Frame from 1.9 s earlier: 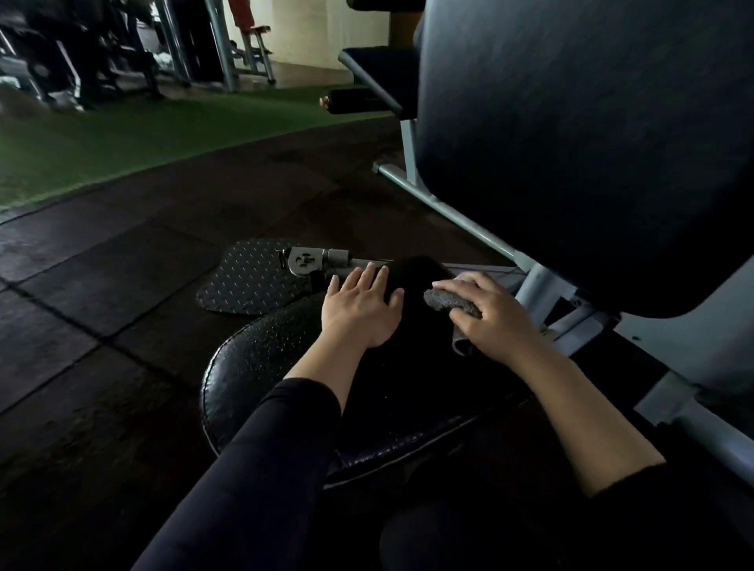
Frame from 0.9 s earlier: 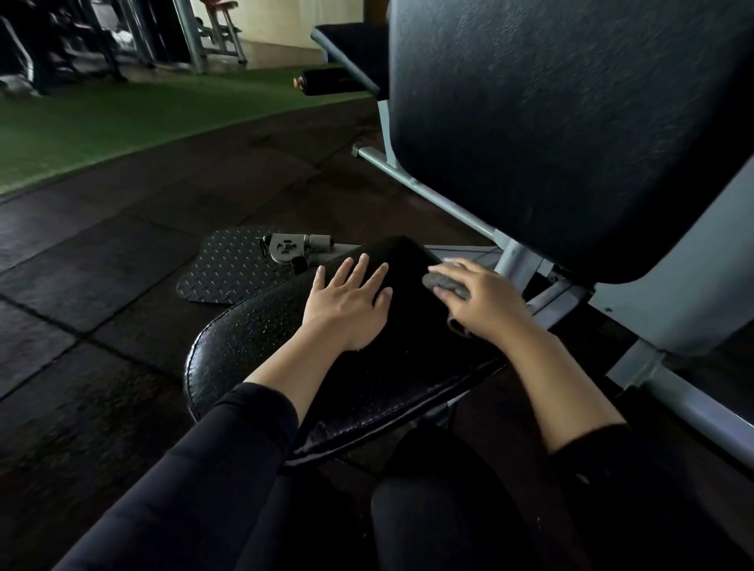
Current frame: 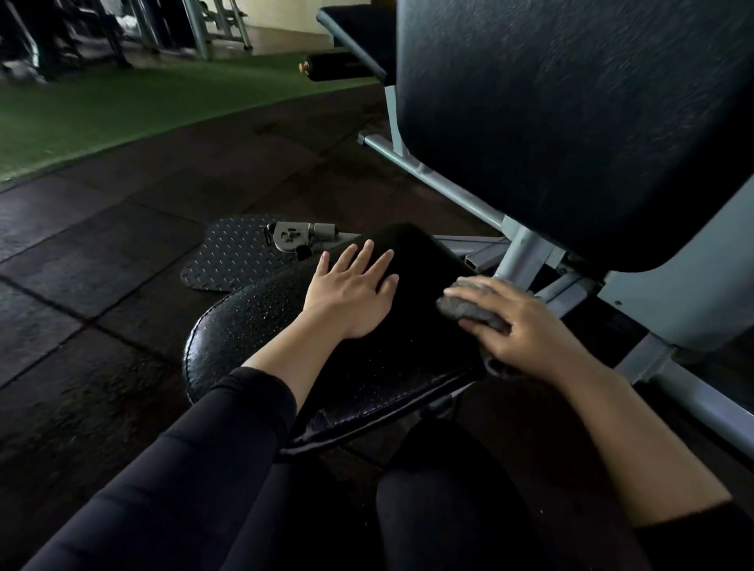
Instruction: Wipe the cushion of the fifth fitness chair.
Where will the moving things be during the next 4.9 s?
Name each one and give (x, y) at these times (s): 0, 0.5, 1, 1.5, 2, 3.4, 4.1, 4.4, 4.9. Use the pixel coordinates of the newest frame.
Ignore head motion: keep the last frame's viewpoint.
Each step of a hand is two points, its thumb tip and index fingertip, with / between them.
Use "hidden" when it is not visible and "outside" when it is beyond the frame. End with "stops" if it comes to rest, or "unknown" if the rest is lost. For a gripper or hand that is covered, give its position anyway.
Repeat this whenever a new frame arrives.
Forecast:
gray cleaning cloth: (471, 311) (442, 304) (397, 261) (370, 227) (365, 246) (380, 307) (396, 352) (337, 327) (356, 312)
left hand: (393, 272)/(389, 244) (381, 266)/(380, 243) (359, 275)/(358, 248) (360, 275)/(343, 243) (361, 275)/(344, 243) (312, 326)/(316, 289) (295, 323)/(309, 291) (291, 320)/(309, 289) (292, 317)/(309, 286)
right hand: (460, 323)/(443, 287) (427, 312)/(409, 279) (390, 271)/(373, 246) (363, 230)/(352, 219) (357, 246)/(344, 230) (370, 314)/(351, 284) (392, 366)/(364, 339) (327, 338)/(305, 310) (350, 323)/(327, 298)

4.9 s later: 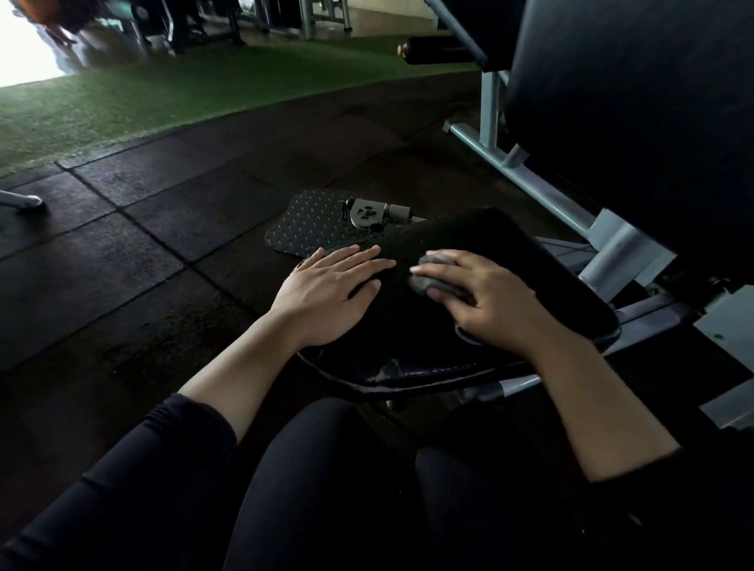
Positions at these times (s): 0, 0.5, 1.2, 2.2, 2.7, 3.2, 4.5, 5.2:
gray cleaning cloth: (438, 281) (479, 279) (383, 228) (440, 243) (395, 252) (380, 239) (374, 263) (358, 278)
left hand: (377, 277)/(395, 253) (377, 275)/(395, 252) (361, 272)/(344, 234) (359, 266)/(340, 228) (354, 265)/(329, 227) (322, 289)/(292, 257) (308, 295)/(284, 272) (345, 279)/(309, 233)
right hand: (431, 291)/(412, 264) (469, 285)/(451, 262) (372, 225)/(366, 210) (433, 248)/(416, 228) (386, 259)/(367, 236) (368, 242)/(354, 223) (363, 270)/(341, 252) (374, 303)/(362, 241)

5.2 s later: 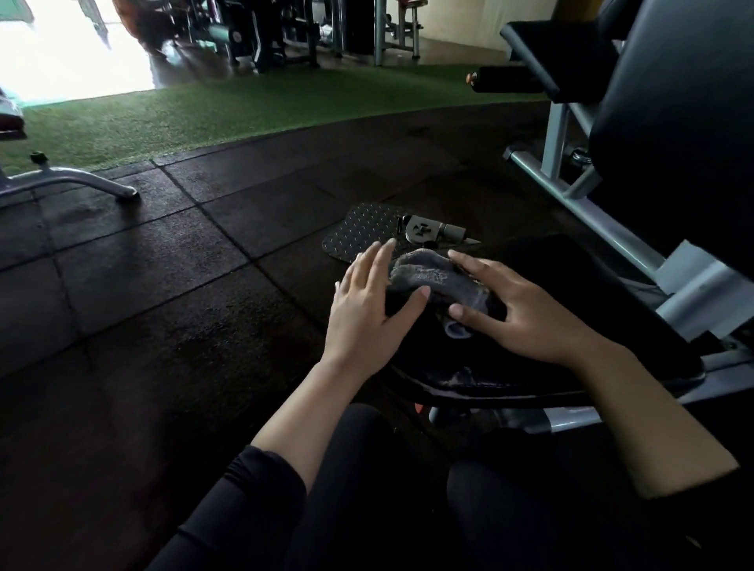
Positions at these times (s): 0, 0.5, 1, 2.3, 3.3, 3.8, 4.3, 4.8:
gray cleaning cloth: (438, 284) (450, 306) (423, 309) (399, 294) (427, 301) (427, 299) (445, 285) (435, 239)
left hand: (427, 284)/(394, 239) (450, 302)/(448, 279) (433, 316)/(423, 255) (411, 287)/(408, 264) (394, 258)/(402, 248) (402, 273)/(411, 263) (411, 283)/(413, 266) (408, 233)/(403, 221)
right hand: (453, 309)/(445, 250) (488, 323)/(478, 271) (486, 322)/(484, 276) (485, 323)/(476, 283) (453, 273)/(455, 250) (440, 275)/(436, 263) (432, 299)/(433, 257) (438, 246)/(432, 219)

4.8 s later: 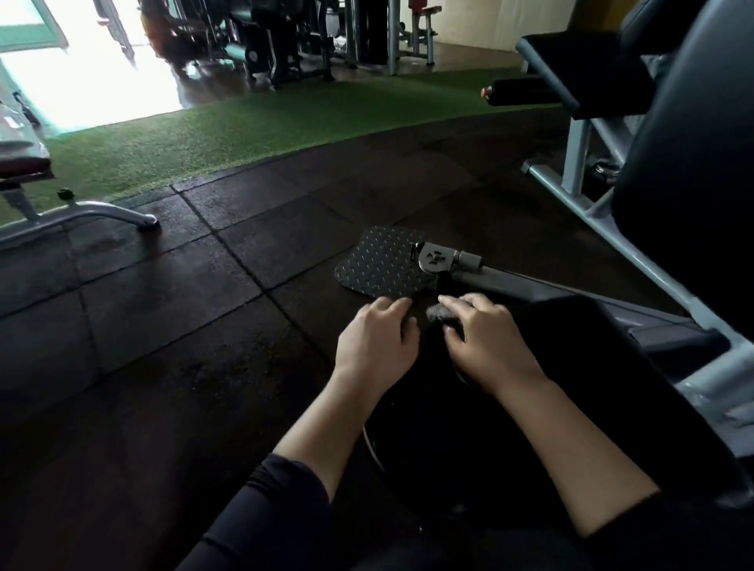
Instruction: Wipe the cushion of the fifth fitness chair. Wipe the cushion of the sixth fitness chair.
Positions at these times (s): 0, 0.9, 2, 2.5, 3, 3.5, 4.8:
gray cleaning cloth: (443, 317) outside outside outside outside outside outside
right hand: (447, 326)/(440, 293) outside outside outside outside outside outside

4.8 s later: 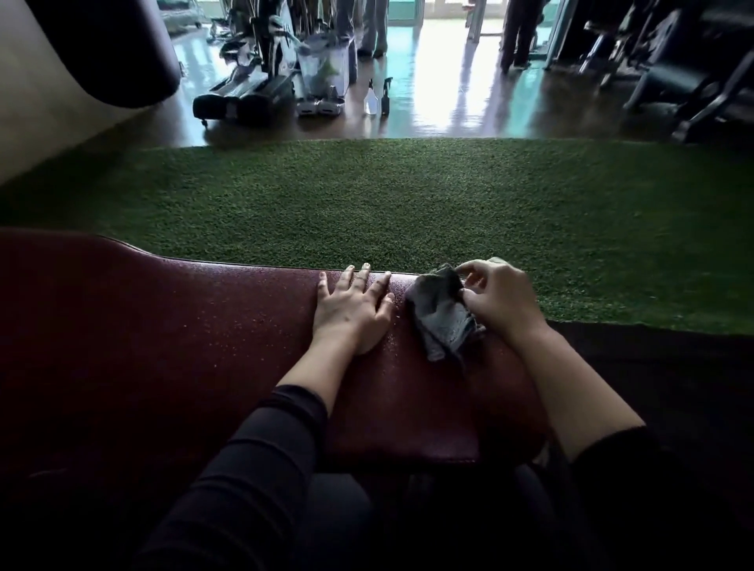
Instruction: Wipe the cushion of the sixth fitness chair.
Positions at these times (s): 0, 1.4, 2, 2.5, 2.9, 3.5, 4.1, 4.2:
gray cleaning cloth: (443, 312) (435, 304) (485, 278) (470, 278) (470, 298) (463, 311) (461, 347) (463, 357)
left hand: (391, 293)/(386, 266) (404, 294)/(391, 265) (404, 292)/(400, 264) (403, 291)/(399, 263) (402, 292)/(401, 264) (402, 292)/(400, 264) (404, 337)/(403, 299) (402, 347)/(401, 307)
right hand: (461, 290)/(456, 273) (422, 318)/(421, 279) (481, 284)/(483, 268) (433, 292)/(431, 269) (423, 309)/(422, 286) (432, 325)/(440, 283) (435, 373)/(438, 317) (442, 384)/(451, 318)

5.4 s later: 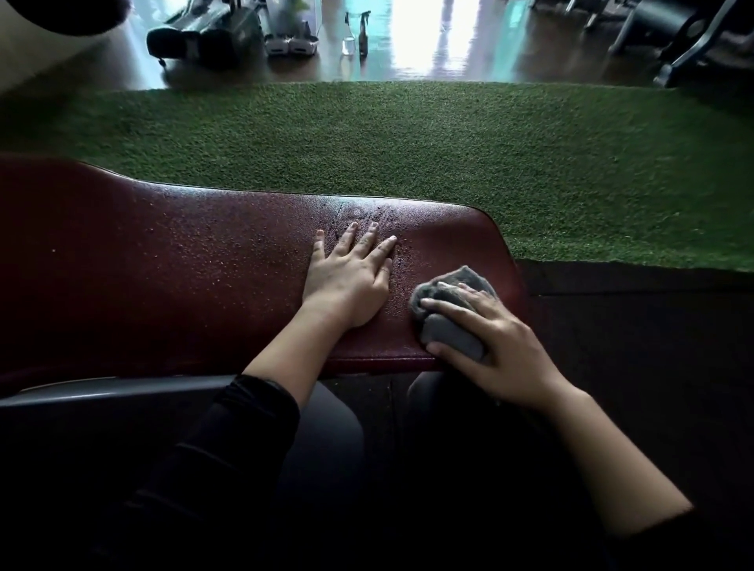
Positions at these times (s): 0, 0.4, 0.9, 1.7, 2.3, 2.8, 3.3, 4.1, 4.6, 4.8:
gray cleaning cloth: (452, 312) (430, 287) (441, 253) (346, 224) (350, 228) (323, 219) (359, 232) (286, 302) (271, 281) (321, 319)
left hand: (391, 257)/(394, 227) (386, 255)/(389, 224) (364, 255)/(351, 219) (307, 237)/(290, 207) (304, 239)/(283, 206) (299, 237)/(276, 208) (292, 267)/(279, 224) (235, 270)/(244, 233) (229, 268)/(234, 232) (230, 268)/(234, 234)
right hand: (431, 343)/(426, 297) (404, 315)/(403, 272) (417, 277)/(414, 240) (325, 246)/(320, 212) (335, 254)/(324, 224) (303, 245)/(295, 218) (336, 253)/(340, 189) (272, 355)/(261, 289) (252, 322)/(245, 268) (319, 360)/(294, 307)

